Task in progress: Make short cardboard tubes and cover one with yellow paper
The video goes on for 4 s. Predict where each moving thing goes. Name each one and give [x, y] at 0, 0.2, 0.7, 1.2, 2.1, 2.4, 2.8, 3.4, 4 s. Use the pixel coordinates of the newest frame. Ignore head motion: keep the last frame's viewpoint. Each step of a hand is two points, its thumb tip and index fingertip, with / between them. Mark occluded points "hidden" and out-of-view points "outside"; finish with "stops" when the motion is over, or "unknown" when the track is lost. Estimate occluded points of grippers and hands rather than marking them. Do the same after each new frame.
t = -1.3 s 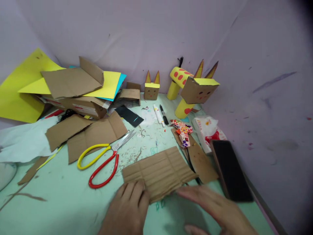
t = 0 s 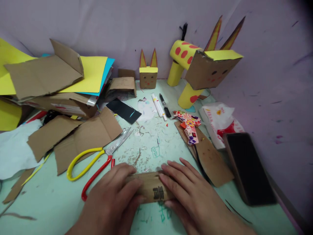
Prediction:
creased brown cardboard piece: [152, 187] [152, 185] [152, 184] [153, 189] [137, 176] [121, 210] [119, 202] [133, 206] [122, 203]
left hand: [138, 193]/[143, 184] [144, 197]/[147, 186] [142, 189]/[149, 171] [147, 198]/[151, 179] [117, 184]/[122, 160] outside/[138, 180] [90, 233]/[132, 211] [127, 189]/[133, 163] [107, 160]/[104, 150]
right hand: [168, 196]/[157, 179] [167, 192]/[157, 176] [166, 187]/[158, 180] [168, 195]/[157, 180] [153, 186]/[152, 163] [157, 231]/[139, 180] [136, 194]/[127, 176] outside/[129, 221] outside/[129, 208]

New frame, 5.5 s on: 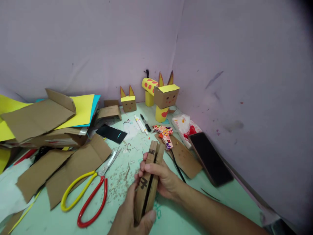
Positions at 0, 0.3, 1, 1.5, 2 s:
creased brown cardboard piece: [148, 183] [151, 182] [137, 173] [135, 184] [139, 198]
left hand: [151, 206]/[142, 177] [147, 205]/[136, 174] [122, 181]/[121, 175] [116, 182]/[116, 184] [125, 189]/[124, 194]
right hand: [145, 166]/[145, 158] [146, 162]/[147, 158] [150, 154]/[147, 149] [161, 144]/[163, 133] [142, 170]/[145, 173]

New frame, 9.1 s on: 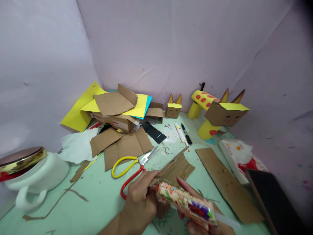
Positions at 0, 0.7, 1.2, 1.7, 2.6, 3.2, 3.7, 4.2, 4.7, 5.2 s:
creased brown cardboard piece: [172, 176] [171, 174] [171, 174] [171, 174] [168, 173] [167, 173] [164, 177] [165, 177] stops
floral patterned glue gun: hidden [188, 198] [188, 196] [186, 199] [190, 191] [191, 190] [193, 188] [195, 186] [198, 182] [200, 179]
left hand: [149, 184]/[159, 173] [148, 183]/[157, 172] [147, 183]/[157, 173] [147, 184]/[158, 173] [151, 182]/[155, 173] [151, 180]/[155, 171] [149, 180]/[154, 171] [148, 180]/[154, 171] [150, 179]/[154, 172] [150, 176]/[153, 171]

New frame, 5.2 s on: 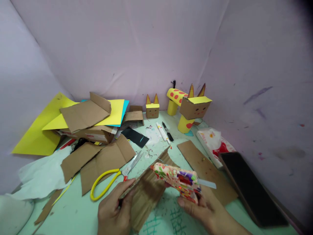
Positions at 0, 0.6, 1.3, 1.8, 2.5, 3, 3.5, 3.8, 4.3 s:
floral patterned glue gun: [178, 179] [173, 186] [176, 181] [177, 179] [179, 175] [179, 174] [181, 172] [180, 172] [182, 169]
right hand: [176, 195]/[162, 179] [173, 205]/[161, 176] [174, 198]/[174, 198] [174, 193]/[175, 195] [175, 193]/[177, 193] [175, 190]/[179, 191] [177, 188]/[178, 188] [177, 188]/[179, 187] [179, 184]/[183, 185]

